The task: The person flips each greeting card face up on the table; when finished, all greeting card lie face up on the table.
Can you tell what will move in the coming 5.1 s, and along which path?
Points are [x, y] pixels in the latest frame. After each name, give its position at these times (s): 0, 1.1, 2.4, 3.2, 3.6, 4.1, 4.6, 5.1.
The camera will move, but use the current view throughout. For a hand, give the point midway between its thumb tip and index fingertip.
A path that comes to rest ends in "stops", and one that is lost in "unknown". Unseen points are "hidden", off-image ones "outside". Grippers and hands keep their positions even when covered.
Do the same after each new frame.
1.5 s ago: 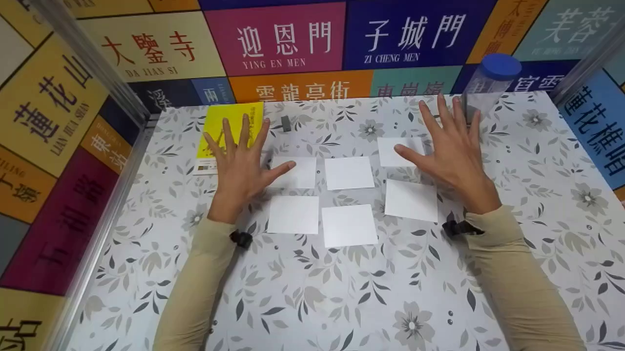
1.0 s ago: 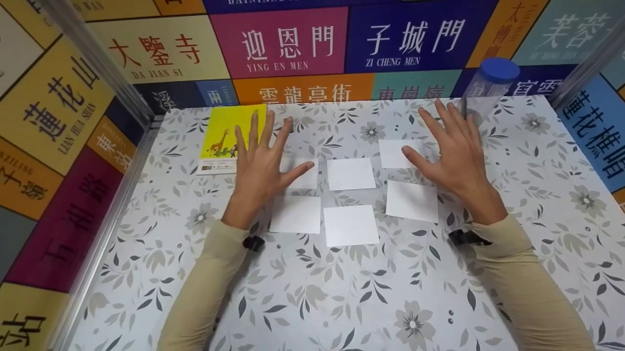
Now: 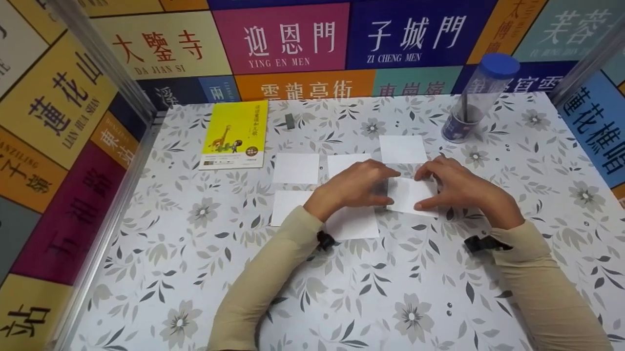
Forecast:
white greeting card with red calligraphy 桃李满天下: [412, 196] [412, 191] [406, 176] [408, 187] [422, 191] stops
left hand: [400, 186] [411, 178] [403, 163] [406, 169] [402, 185] [375, 186] [354, 199] [356, 192]
right hand: [423, 189] [419, 171] [419, 152] [419, 163] [434, 176] [402, 181] [367, 210] [364, 192]

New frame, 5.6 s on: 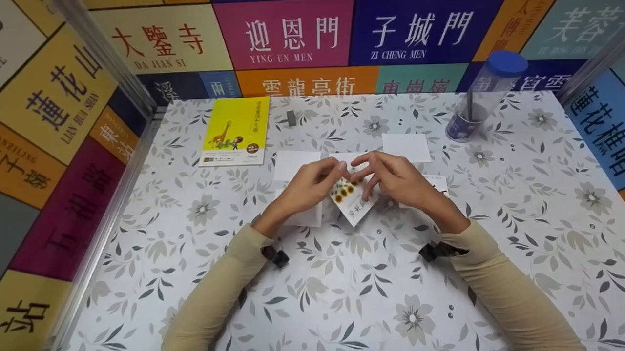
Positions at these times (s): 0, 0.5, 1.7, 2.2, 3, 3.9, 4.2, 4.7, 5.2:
pink carnation greeting card: [298, 210] [298, 210] [298, 210] [298, 210] [298, 210] [298, 210] [298, 210] [296, 207] [299, 180]
left hand: [355, 170] [354, 174] [349, 180] [347, 169] [345, 190] [325, 178] [309, 180] [304, 193] [300, 176]
right hand: [365, 159] [362, 168] [365, 168] [367, 183] [379, 192] [339, 191] [316, 196] [314, 199] [316, 173]

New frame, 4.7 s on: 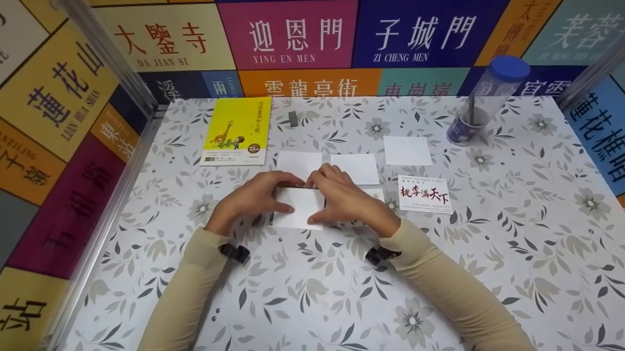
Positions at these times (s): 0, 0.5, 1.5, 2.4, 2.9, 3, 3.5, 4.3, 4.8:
pink carnation greeting card: [298, 208] [301, 181] [302, 182] [301, 201] [297, 209] stops
left hand: [305, 194] [302, 177] [300, 161] [302, 186] [294, 195] [294, 195] [299, 180] [391, 163] [405, 156]
right hand: [316, 200] [318, 174] [324, 166] [319, 181] [321, 195] [321, 195] [325, 184] [434, 148] [432, 148]

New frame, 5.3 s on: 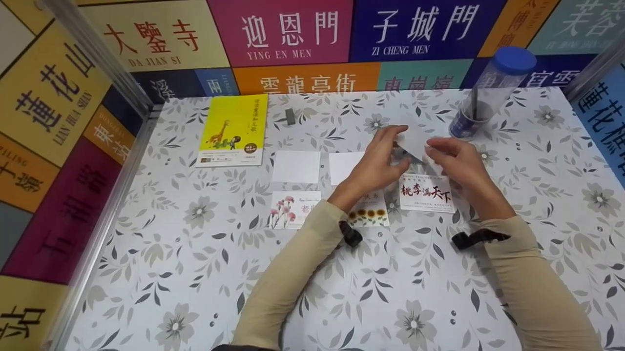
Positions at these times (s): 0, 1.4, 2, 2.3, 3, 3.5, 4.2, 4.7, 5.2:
plum blossom greeting card: [411, 149] [418, 144] [426, 152] [419, 152] stops
white greeting card with red calligraphy 老师您辛苦了: [351, 167] [351, 167] [351, 167] [351, 167] [351, 167] [351, 167] [353, 164] [356, 164] [359, 157]
left hand: [415, 140] [402, 141] [412, 142] [414, 159] [395, 148] [345, 160] [347, 155] [348, 158] [352, 148]
right hand: [432, 141] [432, 137] [442, 144] [435, 150] [410, 155] [367, 160] [367, 158] [372, 157] [377, 135]

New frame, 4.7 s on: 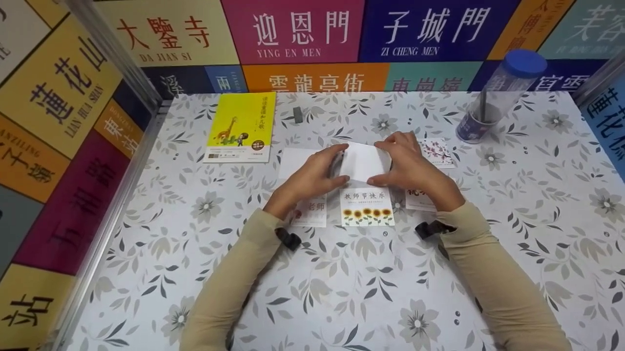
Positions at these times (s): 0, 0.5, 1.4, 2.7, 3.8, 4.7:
white greeting card with red calligraphy 老师您辛苦了: [363, 163] [367, 156] [360, 150] [370, 159] stops
left hand: [355, 157] [360, 147] [352, 143] [361, 178] [321, 157] [292, 159]
right hand: [378, 157] [385, 135] [380, 128] [392, 156] [370, 164] [330, 176]

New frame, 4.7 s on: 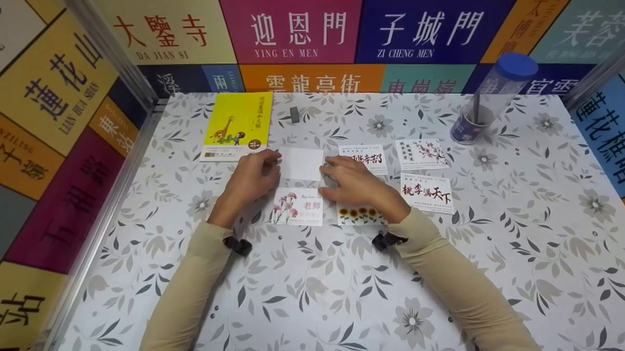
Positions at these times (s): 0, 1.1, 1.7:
white greeting card with red calligraphy 师恩难忘: [300, 164] [299, 142] [300, 152]
left hand: [289, 158] [314, 150] [287, 141]
right hand: [326, 175] [311, 153] [323, 149]

